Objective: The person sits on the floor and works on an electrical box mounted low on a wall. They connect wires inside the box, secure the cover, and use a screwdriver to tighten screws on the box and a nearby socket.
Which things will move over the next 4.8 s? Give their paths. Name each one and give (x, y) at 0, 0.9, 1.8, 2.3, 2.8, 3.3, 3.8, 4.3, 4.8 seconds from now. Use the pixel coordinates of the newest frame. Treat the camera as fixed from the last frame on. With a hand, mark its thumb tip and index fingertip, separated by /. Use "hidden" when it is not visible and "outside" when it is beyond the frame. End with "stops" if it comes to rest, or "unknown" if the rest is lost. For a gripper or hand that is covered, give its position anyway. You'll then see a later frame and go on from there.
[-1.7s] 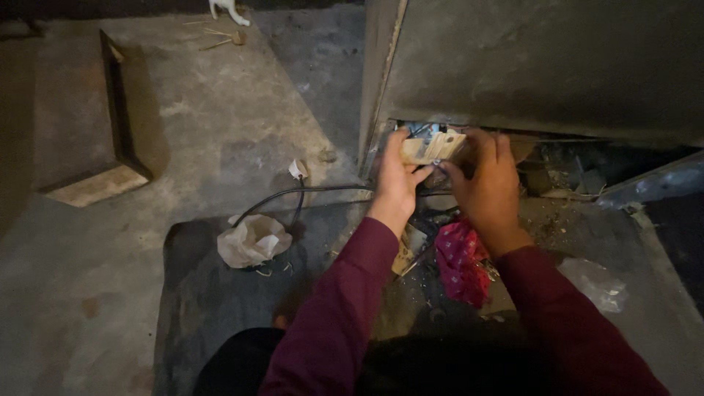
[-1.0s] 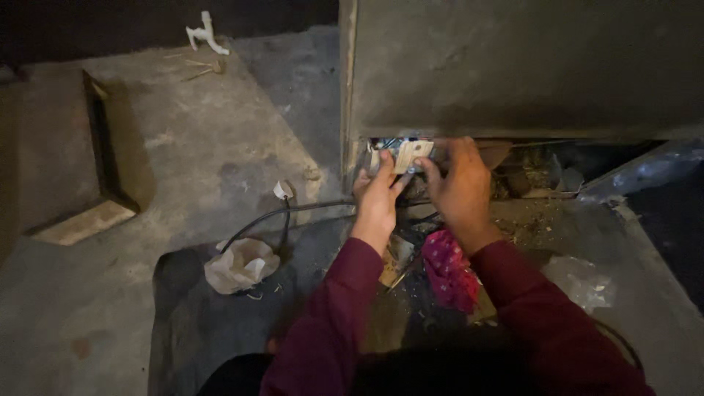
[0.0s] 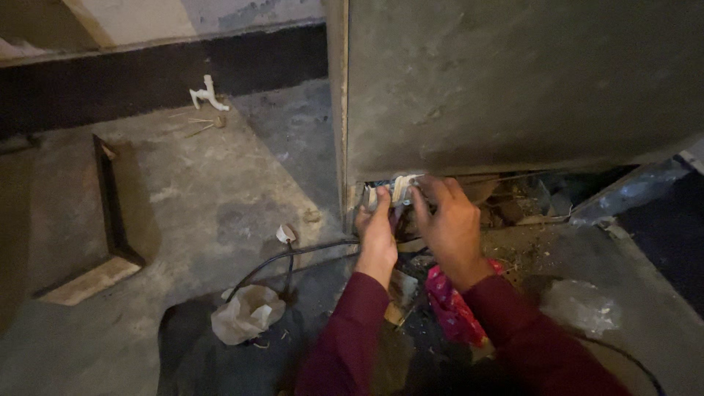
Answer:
cream plastic electrical box cover: (395, 192) (394, 197) (396, 196) (394, 195) (396, 191) (395, 196) (392, 198) (395, 200) (395, 211)
left hand: (382, 190)/(382, 189) (389, 194)/(389, 191) (390, 190)/(388, 187) (386, 191)/(385, 189) (390, 188)/(392, 193) (388, 192)/(385, 189) (386, 194)/(384, 192) (388, 199)/(391, 194) (391, 203)/(388, 199)
right hand: (416, 192)/(425, 180) (413, 194)/(420, 184) (416, 193)/(421, 185) (410, 191)/(417, 184) (414, 186)/(420, 184) (411, 191)/(416, 188) (410, 196)/(416, 191) (412, 197)/(421, 182) (416, 207)/(419, 190)

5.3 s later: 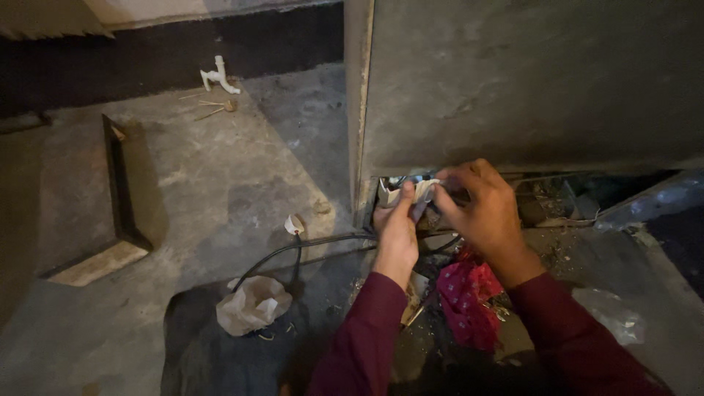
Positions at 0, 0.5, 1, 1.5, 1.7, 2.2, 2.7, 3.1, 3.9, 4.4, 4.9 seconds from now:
right hand: (439, 190)/(444, 173) (439, 186)/(449, 173) (438, 184)/(448, 174) (432, 183)/(440, 179) (431, 184)/(437, 182) (433, 181)/(436, 179) (432, 185)/(437, 180) (429, 185)/(434, 181) (435, 180)/(429, 185) (436, 178)/(426, 182) (434, 179)/(437, 180)

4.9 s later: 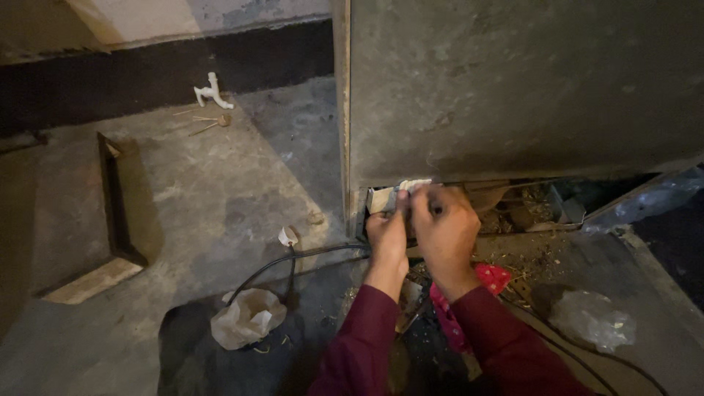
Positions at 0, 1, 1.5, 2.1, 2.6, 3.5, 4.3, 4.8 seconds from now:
cream plastic electrical box cover: (401, 196) (402, 198) (431, 206) (451, 227) stops
long red screwdriver: hidden hidden (463, 282) (463, 282) (463, 282) (463, 282) (455, 310) (446, 305)
left hand: (403, 194)/(403, 192) (402, 197)/(403, 193) (409, 199)/(419, 199) (400, 277)/(391, 267) (401, 312)/(394, 317) (407, 329)/(393, 330) (401, 299)/(398, 289) (453, 363)/(459, 350)
right hand: (421, 187)/(425, 187) (422, 187)/(414, 195) (448, 281)/(443, 280) (468, 320)/(456, 300) (446, 332)/(441, 309) (442, 330)/(448, 306) (455, 316)/(453, 298) (454, 309)/(435, 303)

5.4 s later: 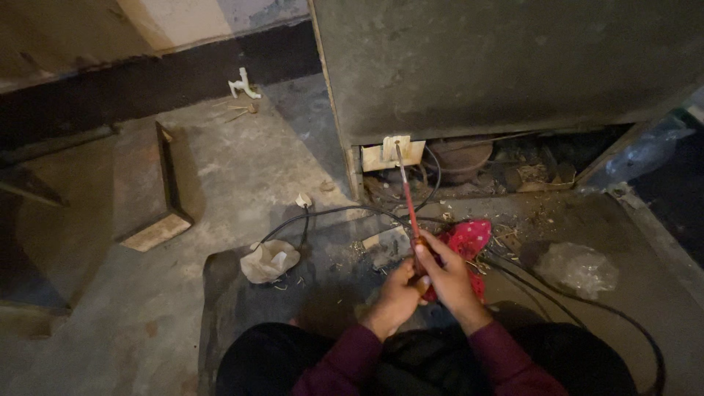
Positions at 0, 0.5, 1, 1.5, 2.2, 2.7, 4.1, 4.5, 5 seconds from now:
left hand: (425, 280)/(429, 265) (425, 276)/(429, 259) (426, 278)/(429, 264) (427, 277)/(431, 264) (430, 276)/(433, 259) (429, 276)/(433, 266) (421, 263)/(426, 259) (409, 248)/(423, 258) (419, 249)/(429, 261)
right hand: (419, 249)/(419, 231) (419, 249)/(419, 231) (420, 247)/(420, 230) (419, 247)/(418, 231) (422, 246)/(422, 230) (423, 244)/(421, 228) (420, 280)/(431, 263) (432, 278)/(420, 271) (418, 277)/(424, 259)

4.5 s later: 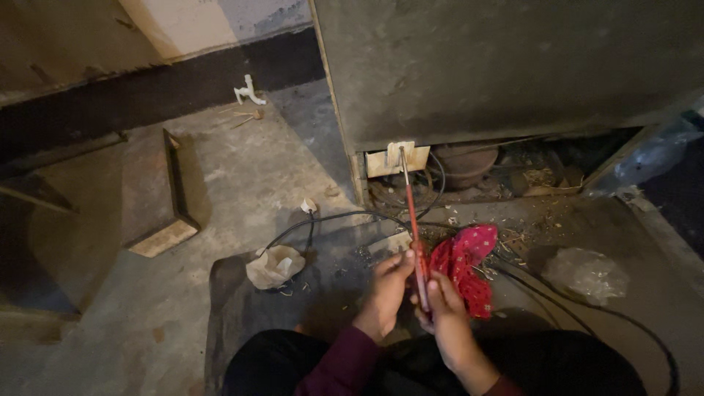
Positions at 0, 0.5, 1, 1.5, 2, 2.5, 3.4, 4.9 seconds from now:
left hand: (410, 252)/(425, 262) (421, 253)/(431, 265) (416, 251)/(429, 252) (416, 249)/(429, 251) (416, 242)/(433, 239) (416, 241)/(434, 233) (425, 243)/(429, 238) (422, 237)/(431, 236)
right hand: (434, 282)/(422, 275) (420, 281)/(426, 263) (416, 286)/(430, 263) (428, 275)/(434, 259) (443, 265)/(424, 275) (438, 264)/(424, 266) (430, 267)/(431, 257) (437, 258)/(419, 259)

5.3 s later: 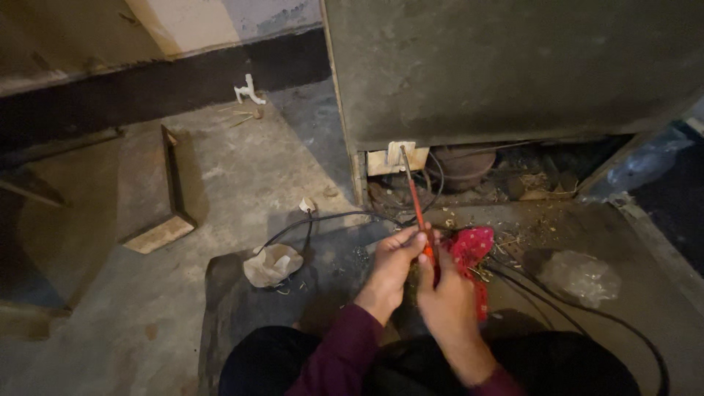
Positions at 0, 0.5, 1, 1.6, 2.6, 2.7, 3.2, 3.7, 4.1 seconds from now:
left hand: (424, 233)/(432, 225) (423, 234)/(431, 220) (429, 232)/(438, 226) (415, 224)/(432, 218) (424, 226)/(432, 217) (429, 226)/(435, 215) (438, 220)/(437, 221) (428, 221)/(431, 214) (432, 228)/(429, 231)
right hand: (430, 252)/(423, 250) (437, 251)/(423, 254) (444, 239)/(425, 252) (445, 242)/(420, 255) (444, 242)/(429, 255) (436, 245)/(429, 256) (445, 237)/(429, 253) (426, 239)/(426, 247) (438, 241)/(429, 258)

